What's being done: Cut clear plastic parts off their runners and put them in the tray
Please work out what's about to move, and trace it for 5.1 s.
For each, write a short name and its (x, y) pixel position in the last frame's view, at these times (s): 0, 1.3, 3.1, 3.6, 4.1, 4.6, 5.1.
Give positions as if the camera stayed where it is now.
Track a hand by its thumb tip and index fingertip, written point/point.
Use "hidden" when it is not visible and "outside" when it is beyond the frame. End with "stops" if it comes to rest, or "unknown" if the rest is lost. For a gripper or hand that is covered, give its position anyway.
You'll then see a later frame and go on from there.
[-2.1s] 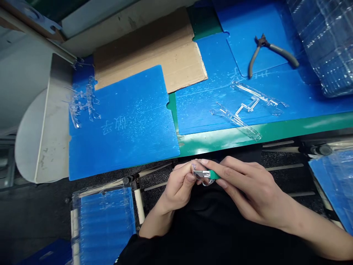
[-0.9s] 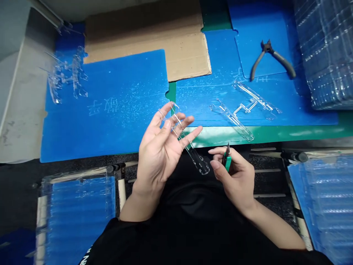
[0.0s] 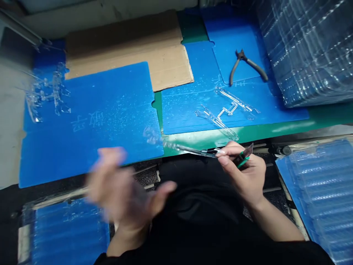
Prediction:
green utility knife: (243, 158) (206, 171) outside outside (345, 151) (213, 66) (218, 76)
grey-handled cutting pliers: (244, 62) (244, 62) (244, 62) (244, 62) (244, 62) (244, 62) (264, 74)
clear plastic part: (185, 148) (174, 164) outside hidden hidden hidden hidden
clear plastic part: (237, 102) (237, 102) (237, 102) (237, 102) (239, 105) (138, 99) (151, 124)
clear plastic part: (217, 123) (217, 123) (217, 123) (217, 123) (215, 126) (182, 111) (188, 100)
clear zigzag plastic runner: (227, 111) (227, 111) (227, 111) (227, 111) (227, 112) (164, 109) (170, 112)
left hand: (177, 171)/(169, 146) (182, 169)/(183, 166) unknown
right hand: (216, 157)/(215, 158) (209, 175)/(202, 168) outside unknown

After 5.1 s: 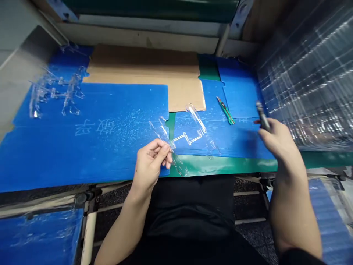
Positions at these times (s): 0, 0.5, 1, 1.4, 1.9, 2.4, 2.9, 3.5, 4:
grey-handled cutting pliers: (264, 120) (200, 185) (198, 185) (199, 185) (206, 168) (224, 194) (224, 182) (207, 184) (209, 184)
clear plastic part: (168, 147) (185, 159) (183, 162) (186, 164) (195, 145) (188, 141) stops
clear plastic part: (202, 129) (226, 150) (225, 152) (226, 156) (226, 146) (224, 153) (207, 145) (193, 161) (194, 165)
clear zigzag plastic runner: (187, 138) (205, 158) (204, 160) (205, 162) (210, 147) (214, 146) (232, 154) (213, 163) (215, 165)
left hand: (171, 144)/(168, 153) (184, 156)/(181, 165) (182, 160)/(180, 169) (185, 160)/(181, 169) (200, 146)/(188, 154) (229, 138)/(235, 135) (225, 156)/(207, 157) (202, 167)/(190, 171) (203, 167)/(192, 174)
right hand: (252, 129)/(253, 125) (195, 196)/(196, 196) (194, 198)/(195, 200) (196, 201)/(195, 203) (201, 184)/(203, 187) (219, 209)/(218, 209) (216, 195)/(215, 196) (202, 195)/(204, 198) (203, 198)/(203, 200)

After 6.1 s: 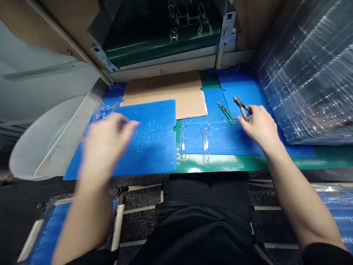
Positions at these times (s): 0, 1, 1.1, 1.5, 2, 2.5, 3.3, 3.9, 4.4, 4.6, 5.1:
green utility knife: (227, 113) (237, 151) (233, 161) (228, 170) (221, 172) (224, 161) (219, 176) (219, 171) (218, 173) (215, 181) (217, 185)
clear plastic part: (206, 143) (208, 143) (204, 143) (202, 146) (191, 139) (195, 154) (192, 165) (194, 167) (203, 177) (203, 177) (205, 182)
right hand: (237, 118)/(243, 111) (222, 148)/(222, 150) (217, 161)/(214, 163) (209, 171)/(208, 170) (216, 167)/(212, 164) (224, 163)/(219, 155) (221, 178)/(214, 169) (223, 174)/(217, 166) (220, 179)/(214, 165) (220, 183)/(212, 169) (222, 188)/(214, 170)

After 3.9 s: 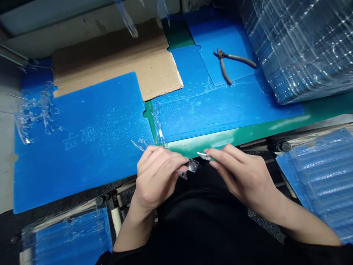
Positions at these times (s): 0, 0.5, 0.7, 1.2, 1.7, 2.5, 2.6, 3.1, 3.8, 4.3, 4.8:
green utility knife: (208, 158) (207, 163) (205, 175) (208, 180) (210, 174) (216, 162) (225, 156) (209, 169) (187, 181) (138, 190) (134, 187)
clear plastic part: (176, 161) (188, 173) (189, 173) (192, 177) (192, 174) (159, 155) (165, 148) (171, 169) (126, 175) outside (71, 254)
left hand: (189, 165)/(188, 164) (181, 176)/(194, 180) (184, 177)/(194, 183) (187, 181)/(194, 185) (190, 177)/(196, 183) (141, 153)/(121, 133) (148, 160)/(102, 143) (173, 176)/(180, 168) (76, 187)/(60, 179) outside (64, 256)/(59, 255)
right hand: (213, 161)/(205, 153) (210, 171)/(198, 158) (211, 178)/(197, 164) (214, 184)/(199, 168) (214, 180)/(200, 165) (200, 160)/(198, 160) (206, 156)/(203, 155) (189, 176)/(184, 172) (161, 183)/(163, 181) (125, 202)/(133, 196) (123, 196)/(134, 191)

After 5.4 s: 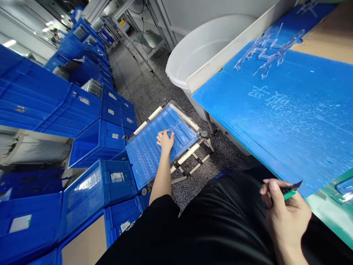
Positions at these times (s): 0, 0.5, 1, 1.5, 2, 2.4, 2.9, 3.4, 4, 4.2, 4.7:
green utility knife: (288, 192) (303, 201) outside outside hidden outside outside outside hidden hidden hidden
clear plastic part: (342, 193) (342, 193) (342, 193) (350, 173) outside (350, 232) (347, 226) (340, 244) outside outside outside
left hand: (172, 134)/(168, 130) (169, 133)/(163, 132) (205, 121)/(205, 119) outside outside outside outside outside unknown
right hand: (270, 182)/(266, 183) (282, 189)/(276, 189) outside outside unknown

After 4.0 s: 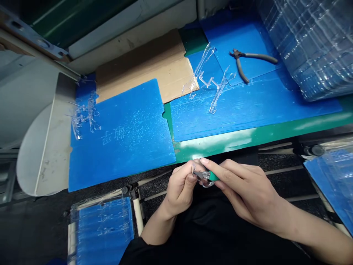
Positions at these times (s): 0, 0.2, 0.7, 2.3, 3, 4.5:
green utility knife: (211, 176) (215, 181) (216, 180) (242, 166) (217, 183) (231, 169)
clear plastic part: (200, 175) (201, 177) (201, 176) (188, 160) (182, 173) (191, 176)
left hand: (194, 176)/(206, 183) (196, 179)/(206, 186) (199, 179)/(207, 186) (194, 177)/(173, 157) (194, 185)/(193, 174) (202, 185)/(205, 179)
right hand: (219, 180)/(202, 160) (222, 183)/(206, 163) (224, 184)/(208, 162) (215, 163)/(212, 163) (220, 186)/(213, 181) (214, 173)/(211, 165)

